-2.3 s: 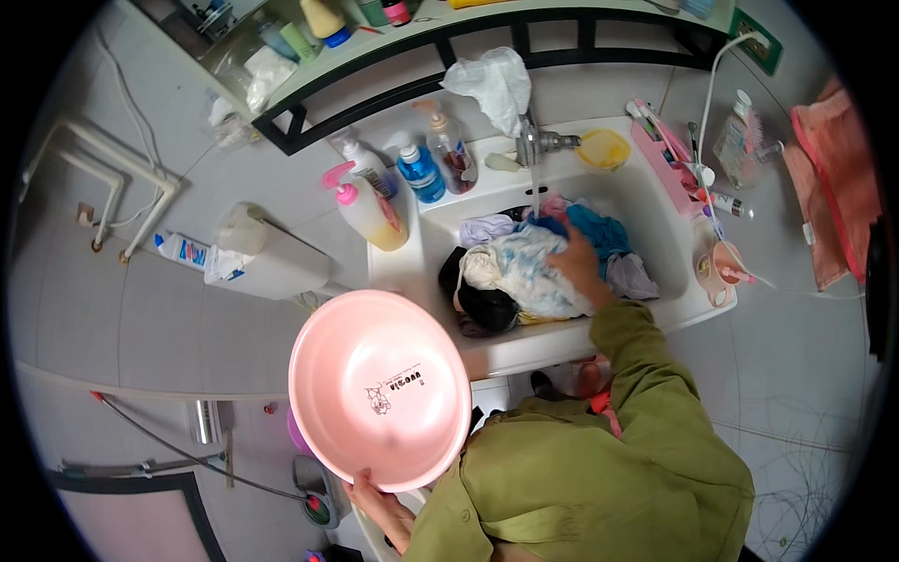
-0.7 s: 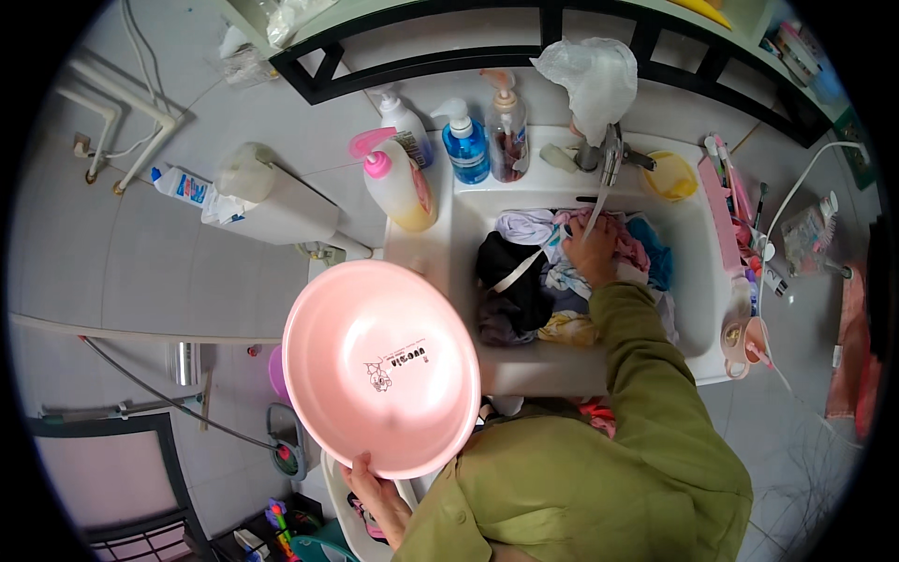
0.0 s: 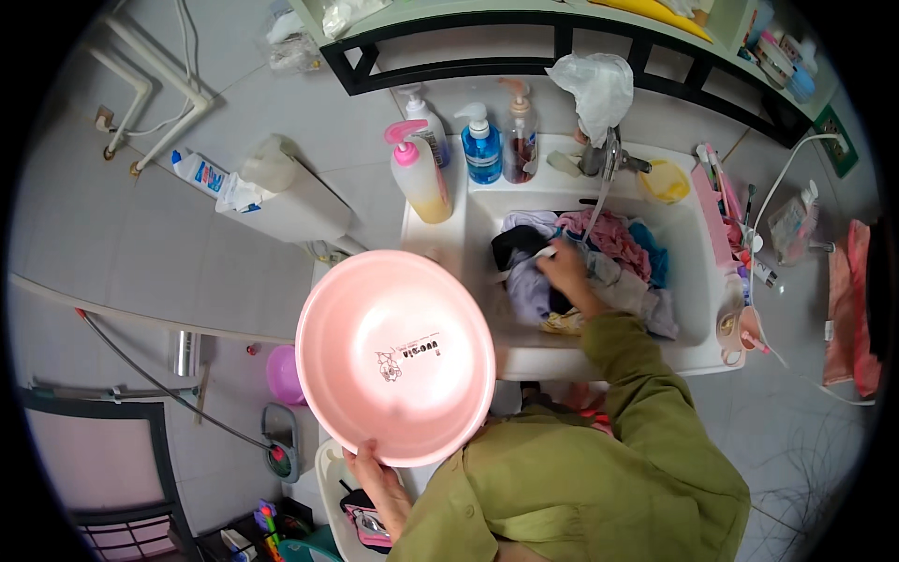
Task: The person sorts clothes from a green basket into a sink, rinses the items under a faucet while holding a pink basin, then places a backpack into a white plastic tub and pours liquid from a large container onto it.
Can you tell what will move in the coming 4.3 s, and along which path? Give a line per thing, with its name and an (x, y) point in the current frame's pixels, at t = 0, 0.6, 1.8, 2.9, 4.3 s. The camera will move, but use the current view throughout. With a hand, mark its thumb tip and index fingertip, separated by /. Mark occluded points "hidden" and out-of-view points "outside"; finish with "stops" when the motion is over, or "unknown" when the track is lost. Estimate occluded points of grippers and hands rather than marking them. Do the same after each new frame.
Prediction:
white and blue patterned garment: (615, 281) hidden (592, 270) (608, 296) (573, 276)
black and gray garment: (528, 270) (571, 265) (534, 286) stops
pink patterned garment: (610, 239) hidden (616, 234) (599, 236) (540, 245)
left hand: (371, 439)/(352, 423) (362, 447)/(345, 430) (378, 439)/(356, 421) (372, 446)/(354, 428) (375, 417)/(354, 407)
right hand: (545, 254)/(554, 236) (599, 231)/(605, 210) (586, 254)/(601, 225) (613, 267)/(624, 225) (567, 234)/(577, 214)

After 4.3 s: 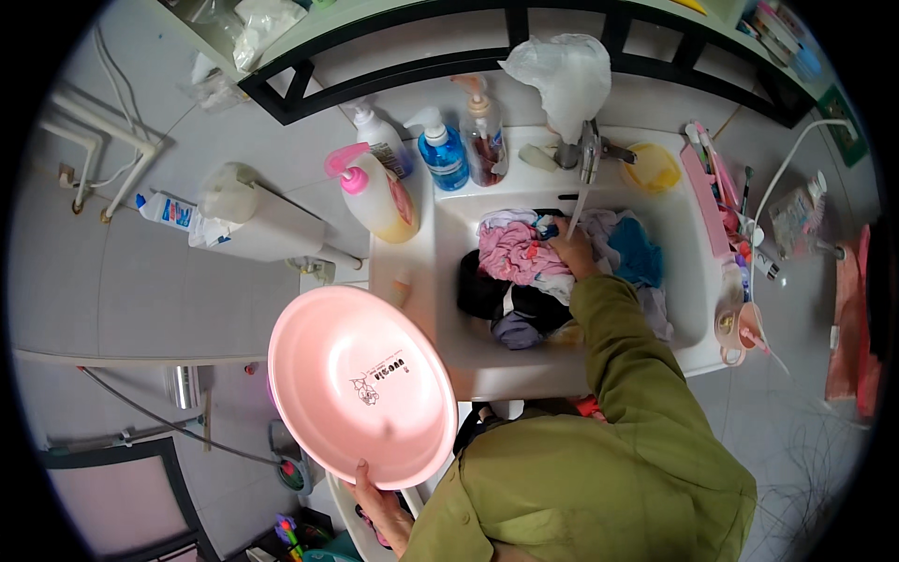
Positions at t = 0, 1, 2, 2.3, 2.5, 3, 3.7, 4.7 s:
pink plastic basin: (362, 388) (629, 437) (585, 529) (574, 551) outside outside (331, 522) outside
white and blue patterned garment: (556, 281) (587, 314) (587, 314) (587, 314) hidden hidden hidden hidden
pink patterned garment: (517, 253) (537, 254) (537, 254) (537, 254) (537, 254) hidden hidden hidden
left hand: (362, 464)/(343, 452) (551, 443)/(549, 401) (569, 383)/(571, 367) (576, 388)/(576, 371) (577, 387)/(576, 373) (595, 497)/(611, 490) outside outside
right hand: (545, 240)/(554, 216) (652, 489)/(659, 476) (571, 551)/(571, 551) outside outside outside (344, 531)/(344, 524) outside/(343, 561)

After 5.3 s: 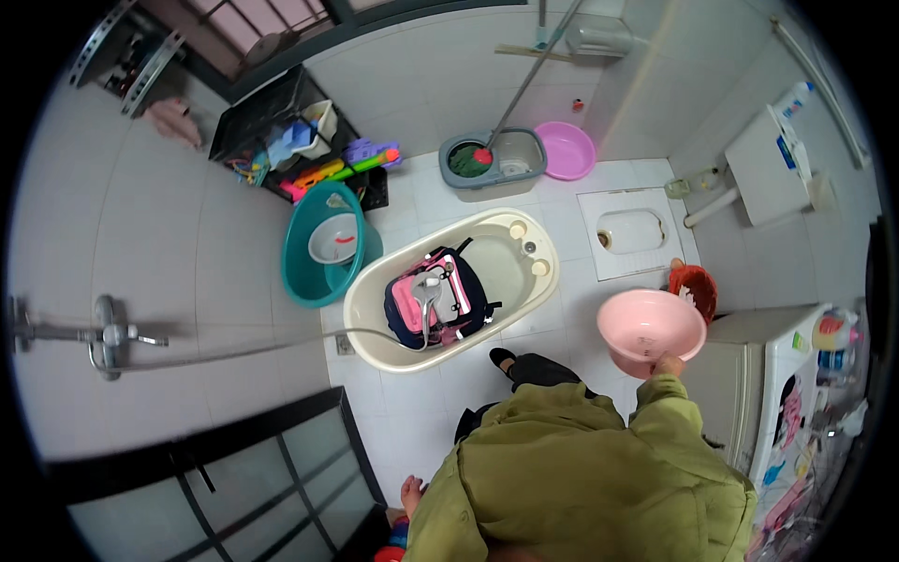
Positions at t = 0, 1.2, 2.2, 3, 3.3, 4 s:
pink plastic basin: (650, 332) (225, 206) (221, 109) stops
left hand: (409, 482)/(405, 478) (215, 256)/(216, 249) (262, 286)/(261, 282) (164, 332)/(143, 316) (303, 353)/(298, 333) (391, 318)/(388, 312)
right hand: (659, 349)/(662, 353) (411, 337)/(422, 327) (427, 459)/(437, 458) (494, 462)/(501, 458) (491, 486)/(499, 483) (455, 445)/(459, 445)

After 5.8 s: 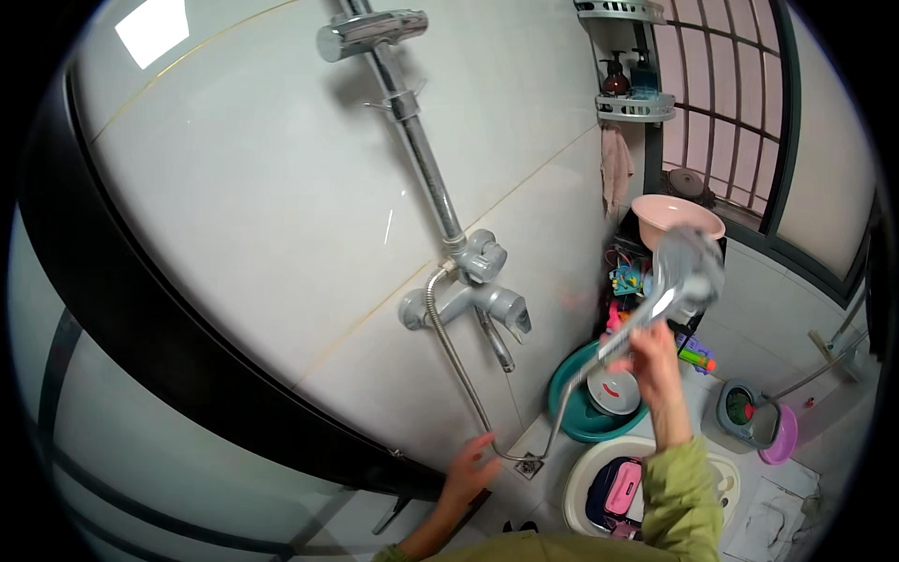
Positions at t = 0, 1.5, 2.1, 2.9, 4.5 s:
chrome handheld shower head: (671, 288) outside outside hidden hidden
left hand: (497, 460)/(491, 435) (424, 516)/(418, 506) (440, 497)/(435, 488) (511, 493)/(511, 484) unknown
right hand: (638, 323)/(638, 308) outside outside (665, 434)/(667, 430) unknown

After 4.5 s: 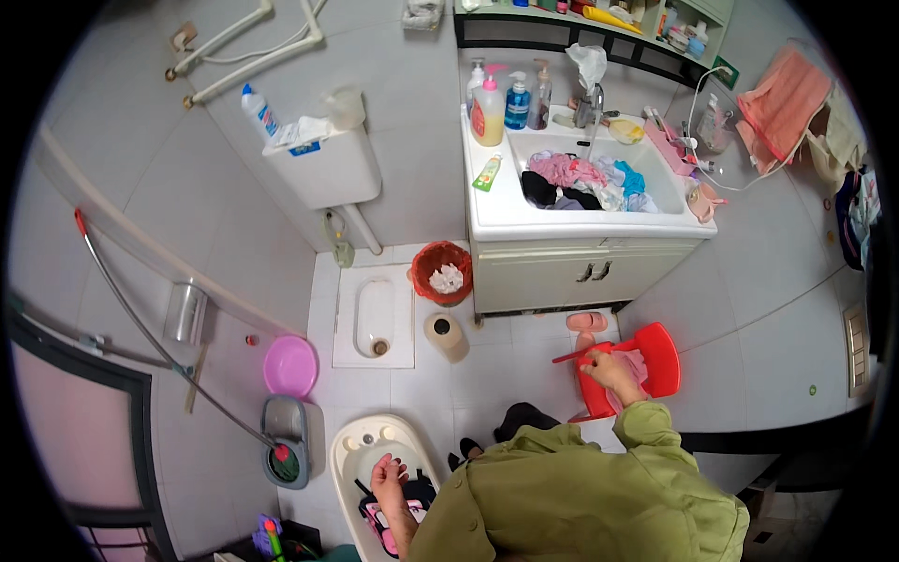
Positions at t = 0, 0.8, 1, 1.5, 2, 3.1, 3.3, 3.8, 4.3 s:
large beige detergent jug: (447, 337) (447, 337) (447, 337) (447, 337) (454, 351) (466, 414) (468, 425) (457, 461) (434, 485)
black jug cap: (441, 326) (441, 326) (441, 326) (441, 326) (444, 348) (431, 438) (433, 459) (417, 517) outside
left hand: (391, 461)/(386, 454) (471, 304)/(464, 308) (472, 317)/(465, 321) (443, 319)/(429, 311) (447, 348)/(445, 344) (421, 436)/(423, 445) (432, 464)/(420, 456) (418, 523)/(409, 522) outside
right hand: (580, 367)/(586, 355) (507, 145)/(504, 138) (487, 230)/(478, 228) (495, 332)/(494, 331) (448, 329)/(438, 324) (465, 416)/(459, 414) (462, 432)/(456, 430) (446, 489)/(442, 482) (425, 527)/(423, 516)

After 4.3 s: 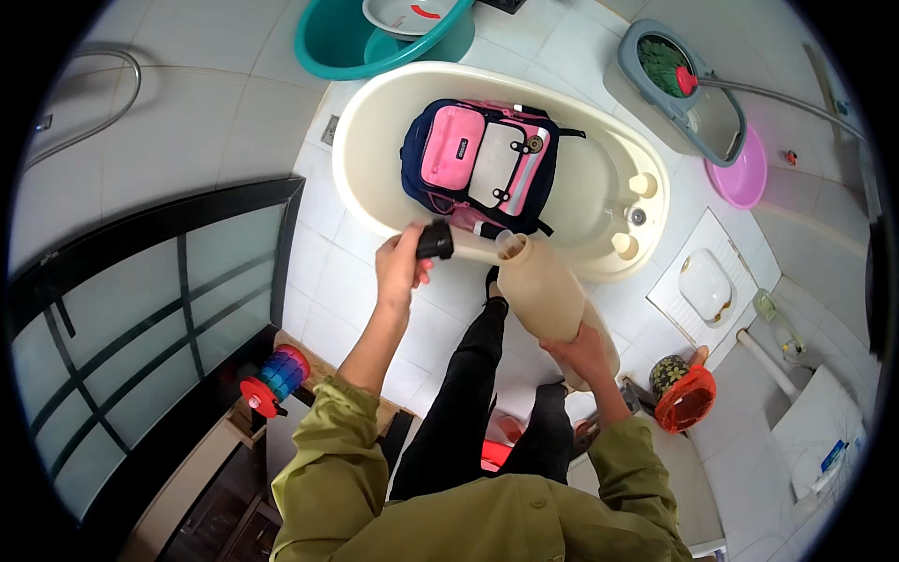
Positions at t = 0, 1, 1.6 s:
large beige detergent jug: (551, 299) (559, 264) (544, 274)
black jug cap: (435, 240) (435, 330) (439, 313)
left hand: (417, 221)/(426, 243) (413, 309)/(419, 320) (416, 298)/(420, 297)
right hand: (542, 340)/(553, 327) (530, 270)/(543, 271) (526, 292)/(540, 277)

